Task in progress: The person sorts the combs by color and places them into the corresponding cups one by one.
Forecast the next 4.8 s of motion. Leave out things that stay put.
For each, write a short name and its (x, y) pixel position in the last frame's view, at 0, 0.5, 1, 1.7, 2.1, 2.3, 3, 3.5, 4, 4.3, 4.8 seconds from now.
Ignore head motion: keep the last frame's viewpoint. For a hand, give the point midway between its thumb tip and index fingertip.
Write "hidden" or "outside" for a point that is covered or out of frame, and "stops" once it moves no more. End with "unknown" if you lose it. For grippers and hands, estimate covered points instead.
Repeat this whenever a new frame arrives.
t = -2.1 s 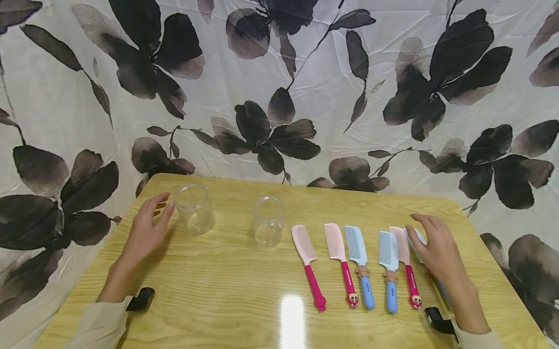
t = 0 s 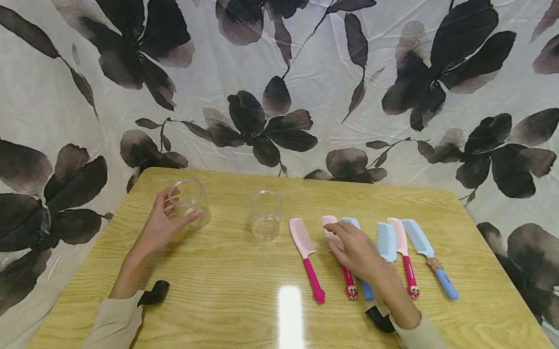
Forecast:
pink comb with magenta handle: (306, 258) (306, 258) (306, 258) (306, 257) (315, 253) (321, 249) (328, 239) (318, 230) (306, 223) (297, 218) (282, 209)
right hand: (316, 234) (300, 240) (295, 250) (295, 251) (303, 244) (309, 241) (315, 232) (309, 225) (297, 216) (288, 212) (274, 202)

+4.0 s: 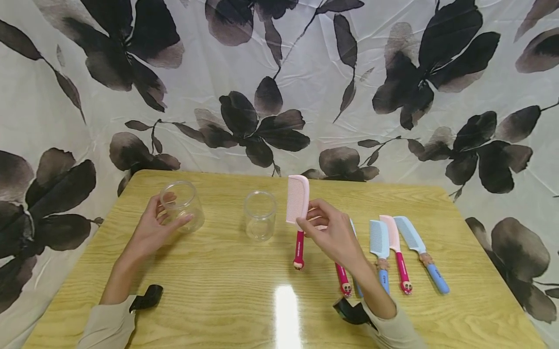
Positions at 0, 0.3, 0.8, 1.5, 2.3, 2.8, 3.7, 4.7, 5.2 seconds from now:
pink comb with magenta handle: (300, 222) (290, 217) (276, 208) (255, 196) (235, 171) (223, 163) (191, 174) (185, 188) (176, 192)
right hand: (291, 215) (282, 211) (267, 202) (249, 190) (231, 170) (219, 160) (190, 167) (181, 180) (186, 180)

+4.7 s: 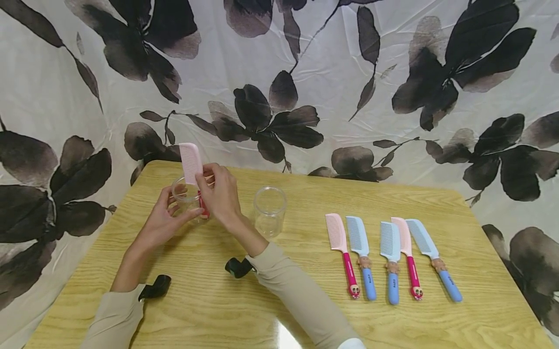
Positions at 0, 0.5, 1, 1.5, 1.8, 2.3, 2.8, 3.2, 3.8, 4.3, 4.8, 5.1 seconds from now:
right hand: (192, 173) (197, 174) (204, 181) (222, 185) (234, 187) (259, 190) (284, 191) (298, 200) (314, 214) (324, 226) (328, 231) (328, 230)

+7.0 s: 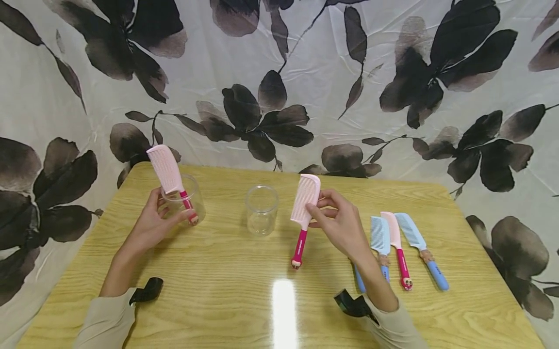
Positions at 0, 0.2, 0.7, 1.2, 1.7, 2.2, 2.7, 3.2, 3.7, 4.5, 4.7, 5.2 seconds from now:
pink comb with magenta handle: (305, 222) (299, 217) (282, 210) (264, 207) (253, 193) (245, 173) (230, 163) (212, 158) (196, 168) (177, 186) stops
right hand: (300, 204) (296, 200) (279, 191) (263, 189) (254, 176) (250, 161) (237, 152) (218, 149) (198, 155) (172, 181) (177, 182) (191, 183)

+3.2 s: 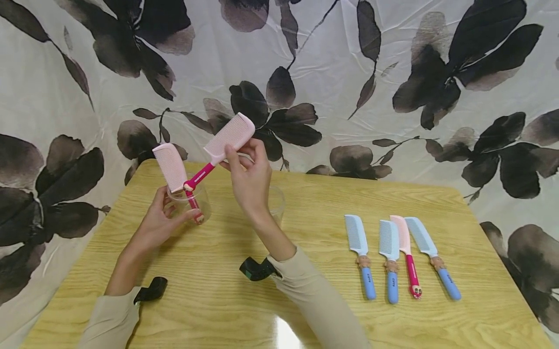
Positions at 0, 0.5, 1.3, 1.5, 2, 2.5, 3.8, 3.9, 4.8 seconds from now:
pink comb with magenta handle: (218, 155) (202, 165) (182, 183) stops
right hand: (225, 145) (204, 152) (177, 178) (182, 179) (196, 180) (221, 182) (292, 197) (296, 198) (329, 209)

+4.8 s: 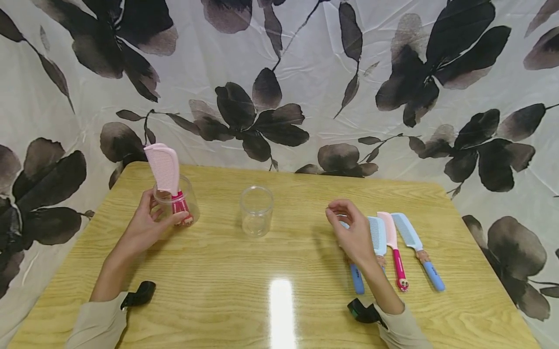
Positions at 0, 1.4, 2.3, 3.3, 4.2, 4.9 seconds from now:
pink comb with magenta handle: (395, 248) (395, 248) (395, 249) (404, 238) (376, 222) (346, 213)
right hand: (319, 207) (379, 221) (383, 231) (396, 218) (370, 203) (340, 196)

